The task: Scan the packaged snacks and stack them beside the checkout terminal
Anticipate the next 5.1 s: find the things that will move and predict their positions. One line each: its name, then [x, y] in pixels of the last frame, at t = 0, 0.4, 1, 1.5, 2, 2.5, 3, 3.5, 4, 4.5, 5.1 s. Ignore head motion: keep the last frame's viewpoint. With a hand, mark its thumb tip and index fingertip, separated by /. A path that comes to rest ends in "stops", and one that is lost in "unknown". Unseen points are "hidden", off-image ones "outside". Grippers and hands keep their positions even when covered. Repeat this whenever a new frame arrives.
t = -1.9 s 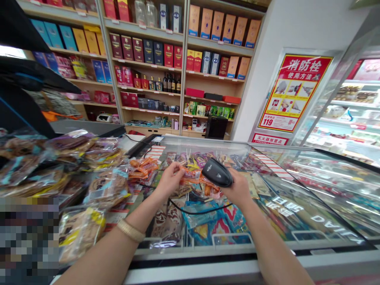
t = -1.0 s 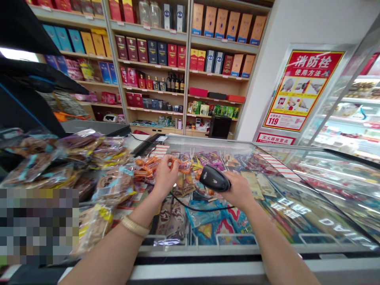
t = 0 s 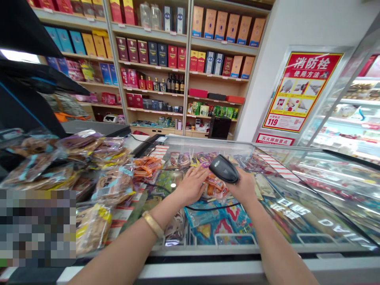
black barcode scanner: [224, 169] [224, 169] [220, 176] [214, 179] [220, 176] [225, 170] [224, 170] [224, 171] stops
small orange snack packet: [211, 180] [209, 180] [189, 166] [188, 167] [141, 162] hidden hidden hidden hidden hidden hidden
small orange snack packet: hidden hidden hidden hidden hidden [202, 174] [203, 173] [189, 156] [193, 160] [193, 160] [140, 166]
left hand: [204, 185]/[212, 173] [205, 190]/[208, 183] [183, 171]/[185, 165] [182, 171]/[186, 166] [154, 159]/[158, 154] [176, 166]/[178, 154] [202, 174]/[198, 173] [191, 158]/[188, 154] [194, 159]/[190, 157] [193, 159]/[189, 157] [156, 158]/[155, 149]
right hand: [225, 178]/[225, 175] [225, 178]/[225, 175] [223, 184]/[220, 179] [219, 189]/[216, 181] [223, 185]/[220, 179] [225, 179]/[226, 177] [225, 178]/[225, 175] [224, 179]/[224, 174] stops

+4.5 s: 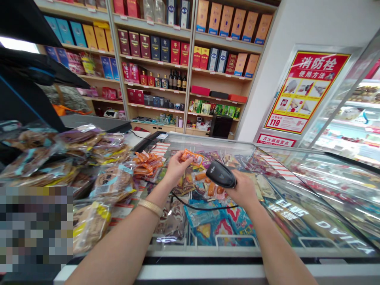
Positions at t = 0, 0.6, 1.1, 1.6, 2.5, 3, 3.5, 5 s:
small orange snack packet: [195, 159] [141, 163] hidden hidden hidden hidden hidden hidden
small clear-wrapped sausage snack: [201, 177] [201, 177] [202, 176] [194, 167] [190, 160] [161, 169] [160, 176] hidden
small clear-wrapped sausage snack: [208, 179] [208, 179] [208, 179] [208, 179] [208, 179] [208, 179] [206, 181] [190, 164]
left hand: [195, 158]/[191, 156] [157, 155]/[156, 147] [201, 184]/[205, 177] [191, 164]/[193, 166] [183, 154]/[186, 154] [168, 162]/[171, 162] [204, 187]/[213, 181] [185, 151]/[185, 156]

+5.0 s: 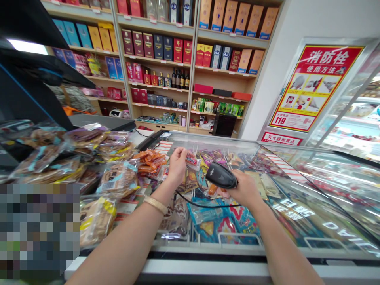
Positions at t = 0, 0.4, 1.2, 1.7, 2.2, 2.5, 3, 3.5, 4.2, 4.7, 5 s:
black barcode scanner: [222, 176] [223, 175] [229, 169] [233, 167] [225, 173] [224, 175] [228, 170] [232, 167] [232, 167] [227, 172] [227, 172]
small clear-wrapped sausage snack: [192, 162] [189, 159] [177, 175] hidden hidden hidden hidden hidden hidden hidden hidden
small clear-wrapped sausage snack: [213, 190] [213, 190] [213, 190] [205, 172] [187, 157] [190, 157] [172, 151] hidden hidden hidden hidden
small orange snack packet: hidden hidden [226, 187] [226, 187] [226, 187] [226, 187] [226, 187] [226, 187] [220, 183] [202, 162] [202, 162]
left hand: [188, 149]/[188, 154] [185, 148]/[185, 153] [213, 182]/[213, 172] [209, 175]/[208, 173] [193, 156]/[190, 154] [194, 156]/[191, 156] [177, 149]/[177, 153] [200, 166]/[202, 162] [213, 187]/[218, 184] [194, 157]/[195, 162] [194, 156]/[196, 161]
right hand: [225, 186]/[224, 181] [227, 185]/[225, 182] [231, 178]/[229, 172] [233, 177]/[234, 172] [230, 183]/[228, 178] [229, 185]/[228, 182] [231, 180]/[229, 174] [233, 177]/[232, 171] [232, 176]/[233, 173] [230, 179]/[228, 174] [229, 181]/[227, 175]

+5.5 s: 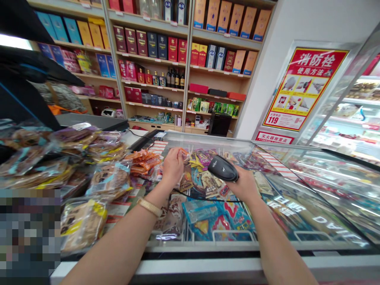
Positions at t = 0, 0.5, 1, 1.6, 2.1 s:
small orange snack packet: [183, 157] [174, 163] [171, 168] [171, 168] hidden
small clear-wrapped sausage snack: hidden hidden [221, 192] [208, 177] [192, 158]
left hand: [180, 152]/[185, 154] [188, 164]/[189, 163] [224, 201]/[227, 191] [209, 182]/[209, 176] [193, 157]/[191, 152]

